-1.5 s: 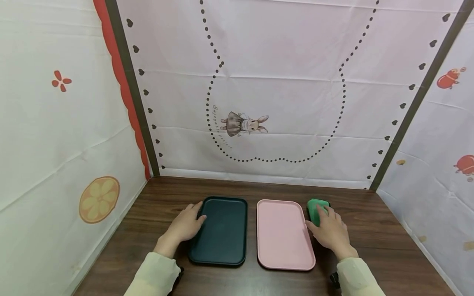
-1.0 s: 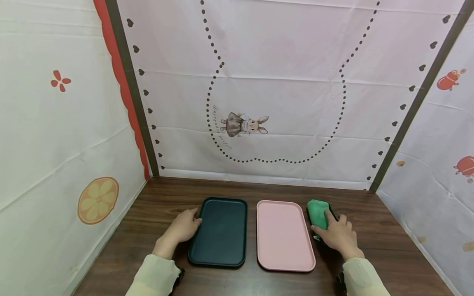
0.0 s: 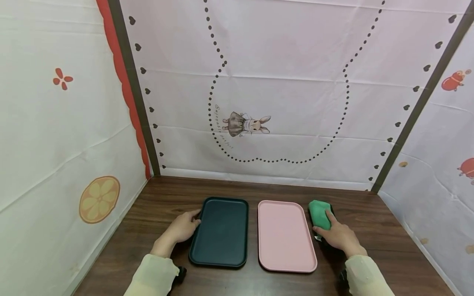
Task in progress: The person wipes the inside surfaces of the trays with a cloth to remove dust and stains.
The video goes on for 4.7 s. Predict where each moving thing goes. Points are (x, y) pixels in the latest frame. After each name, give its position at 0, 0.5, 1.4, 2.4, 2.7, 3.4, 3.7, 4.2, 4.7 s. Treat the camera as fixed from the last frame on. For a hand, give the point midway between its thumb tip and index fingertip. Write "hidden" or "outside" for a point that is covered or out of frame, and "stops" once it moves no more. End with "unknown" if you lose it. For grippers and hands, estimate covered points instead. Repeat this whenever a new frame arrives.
green cloth with black trim: (322, 216) (322, 216) (323, 214) (305, 210) (296, 210) (276, 213) (267, 215) (252, 215) (243, 211)
right hand: (311, 216) (312, 215) (315, 212) (295, 207) (287, 208) (268, 210) (259, 212) (244, 212) (236, 209)

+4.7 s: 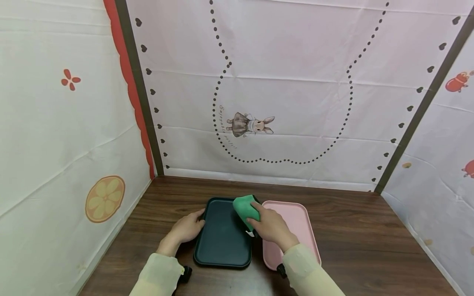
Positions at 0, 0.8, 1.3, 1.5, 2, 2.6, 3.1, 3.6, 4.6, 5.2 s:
green cloth with black trim: (248, 211) (243, 211) (241, 211) (240, 211) (238, 210) (236, 209) (232, 209) (228, 208) (221, 208) (219, 211)
right hand: (240, 210) (234, 210) (231, 211) (230, 211) (228, 212) (224, 212) (220, 212) (215, 212) (208, 212) (208, 216)

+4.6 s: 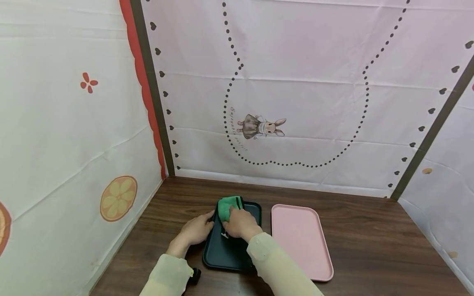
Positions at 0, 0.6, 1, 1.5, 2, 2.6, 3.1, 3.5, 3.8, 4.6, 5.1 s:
green cloth with black trim: (230, 210) (229, 213) (228, 217) (227, 219) (226, 223) (226, 229) (225, 230) (225, 233) (224, 235) (221, 241) (220, 244)
right hand: (218, 213) (217, 217) (216, 222) (216, 225) (216, 230) (217, 242) (216, 243) (215, 244) (214, 246) (212, 254) (213, 259)

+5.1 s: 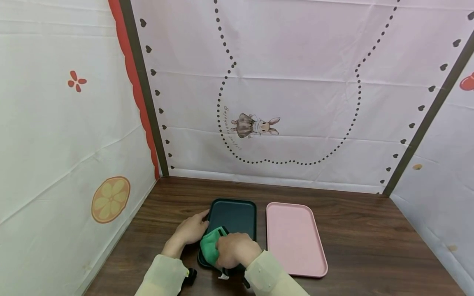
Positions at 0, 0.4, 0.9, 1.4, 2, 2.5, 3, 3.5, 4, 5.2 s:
green cloth with black trim: (215, 244) (215, 245) (216, 246) (218, 247) (222, 246) (226, 246) (233, 247) (239, 247) (239, 246) (239, 239)
right hand: (208, 260) (207, 257) (208, 255) (211, 254) (215, 255) (220, 254) (227, 253) (234, 253) (234, 253) (231, 245)

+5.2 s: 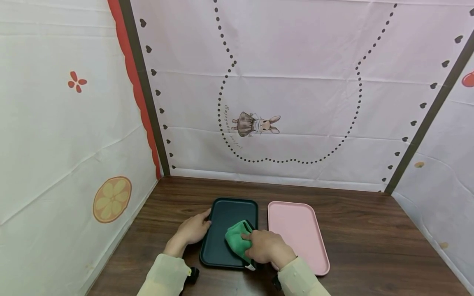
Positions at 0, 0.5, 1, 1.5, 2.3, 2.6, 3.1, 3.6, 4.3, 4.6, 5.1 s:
green cloth with black trim: (241, 238) (241, 234) (241, 230) (241, 225) (242, 220) (242, 218) (243, 214) (244, 212) stops
right hand: (233, 244) (234, 238) (234, 233) (235, 229) (235, 223) (236, 221) (235, 217) (235, 215) (234, 213) stops

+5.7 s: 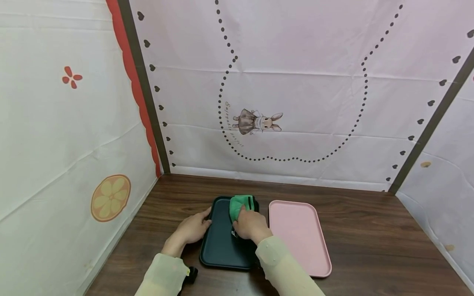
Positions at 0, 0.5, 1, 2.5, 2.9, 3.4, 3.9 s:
green cloth with black trim: (241, 209) (239, 208) (238, 208) (229, 207) stops
right hand: (229, 212) (226, 212) (225, 212) (216, 211) stops

